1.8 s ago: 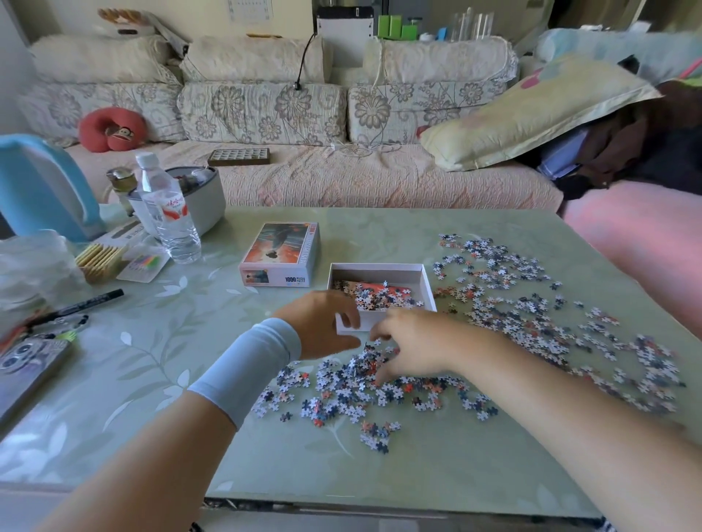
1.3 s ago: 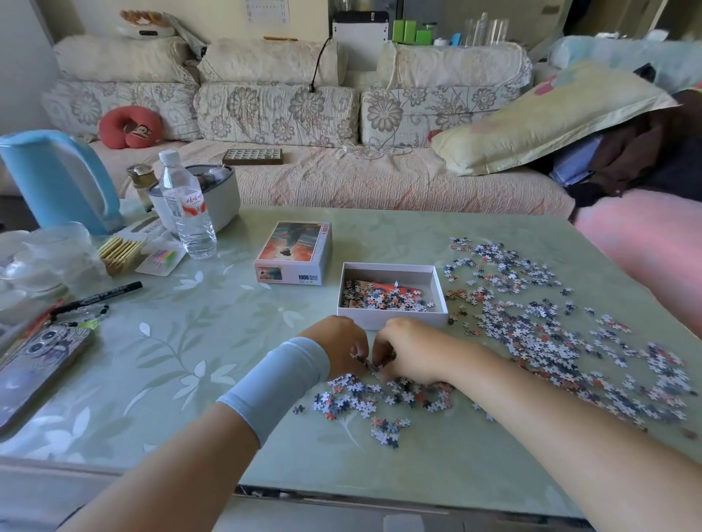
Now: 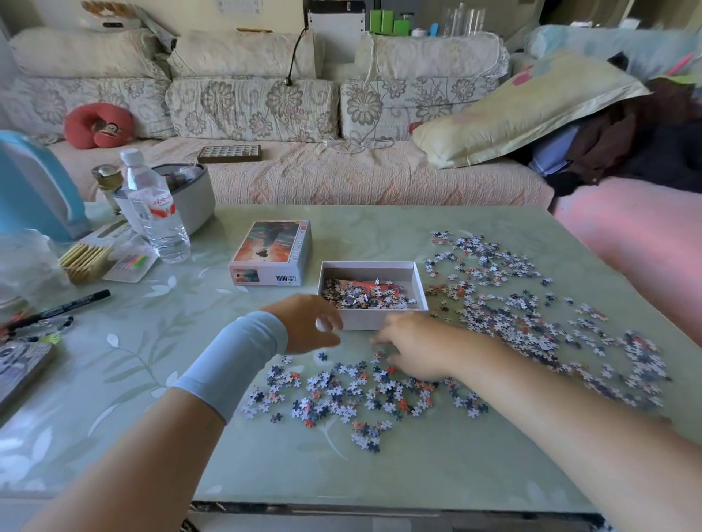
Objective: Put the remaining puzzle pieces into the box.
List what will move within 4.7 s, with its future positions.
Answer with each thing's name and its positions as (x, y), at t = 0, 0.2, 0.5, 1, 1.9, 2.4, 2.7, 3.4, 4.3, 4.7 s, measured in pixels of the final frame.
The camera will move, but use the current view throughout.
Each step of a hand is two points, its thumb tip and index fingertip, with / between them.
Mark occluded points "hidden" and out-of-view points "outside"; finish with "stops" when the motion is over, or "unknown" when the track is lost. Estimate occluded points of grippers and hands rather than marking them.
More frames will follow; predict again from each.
small bunch of jigsaw puzzle pieces: (351, 393) (351, 393) (379, 397) (408, 384) (387, 369) (373, 284) (370, 293) (385, 391) (382, 366) (374, 368)
left hand: (340, 334)/(344, 328) (347, 369)/(351, 336) (393, 390)/(392, 347) (407, 402)/(408, 348) (379, 366)/(392, 359) (358, 280)/(363, 275) (360, 292)/(368, 287) (372, 435)/(387, 355) (383, 394)/(376, 347) (371, 370)/(373, 357)
right hand: (387, 354)/(370, 342) (405, 356)/(368, 364) (454, 345)/(423, 329) (432, 391)/(430, 328) (412, 376)/(402, 369) (391, 280)/(381, 271) (386, 292)/(374, 292) (453, 409)/(428, 345) (385, 393)/(382, 349) (389, 374)/(383, 369)

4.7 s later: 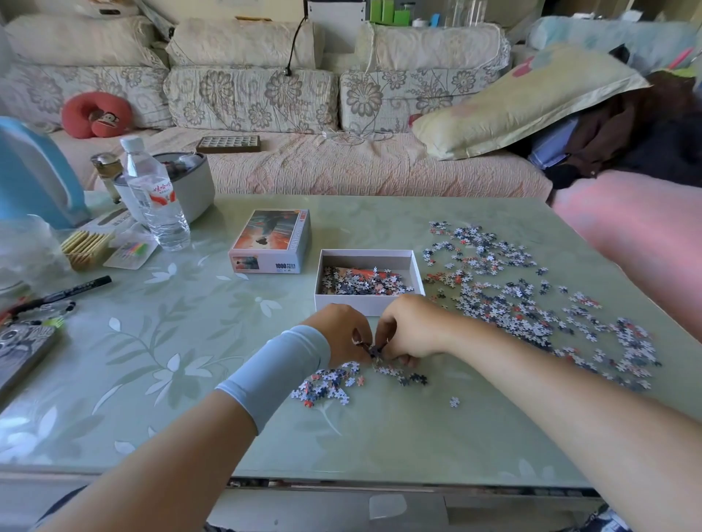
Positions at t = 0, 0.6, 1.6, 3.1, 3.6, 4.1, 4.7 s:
small bunch of jigsaw puzzle pieces: (372, 351) (363, 273) (384, 357) (335, 362) (301, 367) (291, 369) (303, 370)
left hand: (368, 353)/(371, 341) (352, 265)/(351, 260) (374, 367)/(383, 344) (347, 374)/(346, 334) (305, 393)/(282, 322) (255, 350)/(257, 327) (297, 374)/(294, 368)
right hand: (386, 358)/(380, 352) (377, 278)/(379, 265) (411, 359)/(391, 337) (336, 378)/(347, 327) (316, 370)/(315, 322) (304, 367)/(293, 323) (316, 381)/(303, 372)

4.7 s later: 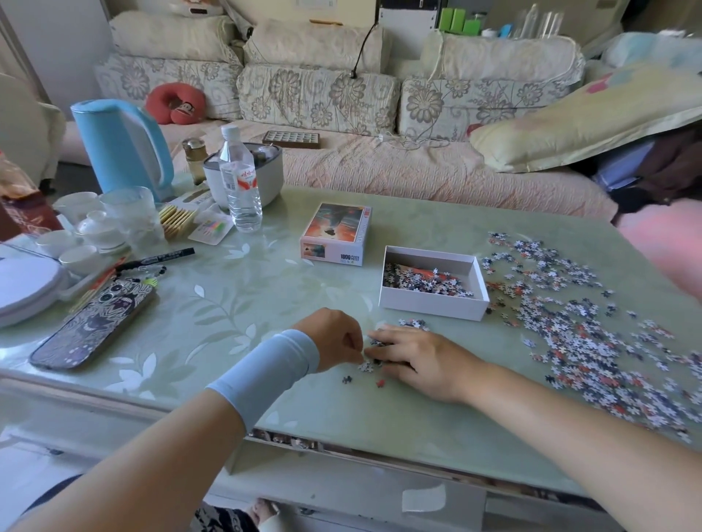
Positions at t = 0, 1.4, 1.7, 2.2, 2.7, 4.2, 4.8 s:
small bunch of jigsaw puzzle pieces: (370, 353) (424, 337) (418, 333) (436, 267) (421, 352) (429, 293) (433, 279)
left hand: (364, 356)/(361, 350) (420, 340)/(419, 326) (403, 336)/(414, 332) (420, 272)/(424, 265) (410, 309)/(418, 305) (418, 304)/(421, 299) (420, 281)/(424, 277)
right hand: (382, 365)/(368, 356) (418, 356)/(416, 318) (434, 343)/(424, 331) (445, 270)/(446, 265) (438, 304)/(421, 302) (448, 302)/(439, 300) (449, 279)/(434, 278)

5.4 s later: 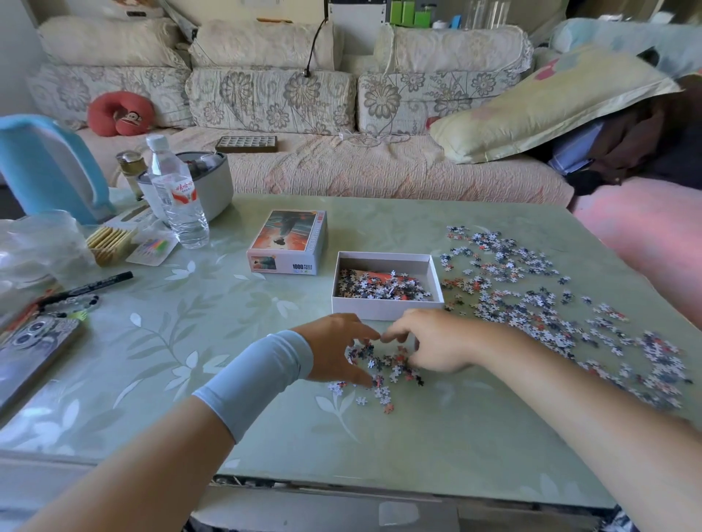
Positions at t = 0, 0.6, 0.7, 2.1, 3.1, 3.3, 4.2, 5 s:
small bunch of jigsaw puzzle pieces: (378, 362) (370, 355) (371, 358) (383, 276) (348, 369) (362, 366) (381, 361) (391, 363)
left hand: (376, 381)/(381, 334) (377, 372)/(375, 330) (373, 388)/(370, 325) (371, 282)/(374, 276) (333, 381)/(334, 367) (359, 361)/(355, 353) (360, 358)/(368, 348) (374, 358)/(376, 337)
right hand: (407, 356)/(379, 334) (389, 358)/(380, 327) (396, 368)/(386, 325) (395, 276)/(394, 270) (362, 368)/(339, 360) (380, 359)/(363, 356) (386, 377)/(377, 337) (400, 377)/(389, 328)

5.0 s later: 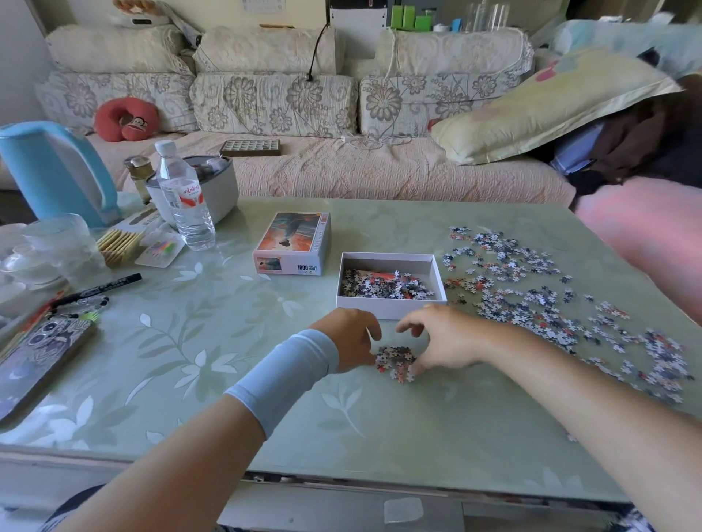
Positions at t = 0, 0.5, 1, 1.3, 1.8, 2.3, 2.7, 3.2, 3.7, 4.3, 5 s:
small bunch of jigsaw puzzle pieces: (395, 361) (394, 352) (395, 286) (390, 281) (399, 351) (398, 349) (394, 335) (393, 274) (384, 354) (379, 351) (380, 346)
left hand: (379, 356)/(381, 335) (386, 353)/(390, 342) (381, 295)/(382, 290) (388, 284)/(388, 269) (397, 363)/(391, 335) (396, 354)/(400, 343) (384, 338)/(395, 336) (380, 277)/(386, 273) (371, 338)/(387, 328) (381, 360)/(386, 348) (378, 340)/(385, 342)
right hand: (405, 374)/(393, 326) (399, 362)/(391, 350) (407, 297)/(406, 290) (409, 275)/(403, 269) (409, 368)/(395, 332) (410, 361)/(405, 352) (413, 346)/(415, 343) (408, 280)/(400, 278) (417, 363)/(417, 357) (393, 351)/(386, 346) (394, 347)/(394, 351)

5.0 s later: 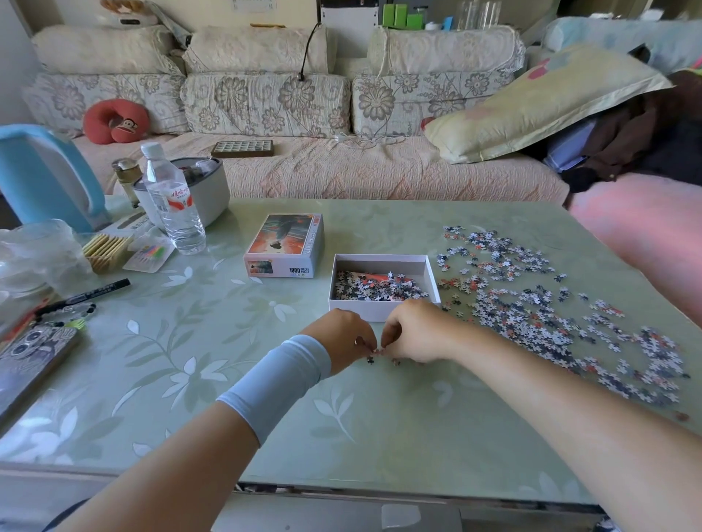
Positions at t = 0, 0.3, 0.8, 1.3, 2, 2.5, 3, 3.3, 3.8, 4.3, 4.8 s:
small bunch of jigsaw puzzle pieces: (373, 350) (384, 285) (375, 355) (375, 347) (369, 355) (366, 328) (390, 285) hidden hidden hidden hidden
large spread of jigsaw puzzle pieces: (532, 320) (532, 320) (532, 320) (532, 320) (532, 320) (532, 320) (532, 320) (532, 320) (690, 396) (693, 382) (691, 398)
left hand: (371, 344)/(378, 345) (372, 291)/(373, 290) (374, 305)/(376, 303) (376, 357)/(375, 349) (350, 354)/(355, 343) (356, 342)/(355, 337) (394, 287)/(392, 275) (429, 299)/(429, 272) (593, 436)/(567, 340) (540, 382)/(516, 314) (578, 403)/(562, 344)
right hand: (387, 351)/(387, 355) (399, 282)/(395, 285) (389, 339)/(382, 332) (383, 352)/(378, 341) (368, 362)/(363, 351) (370, 330)/(370, 328) (393, 291)/(390, 287) (436, 293)/(436, 272) (579, 353)/(581, 326) (544, 327)/(531, 307) (555, 354)/(554, 325)

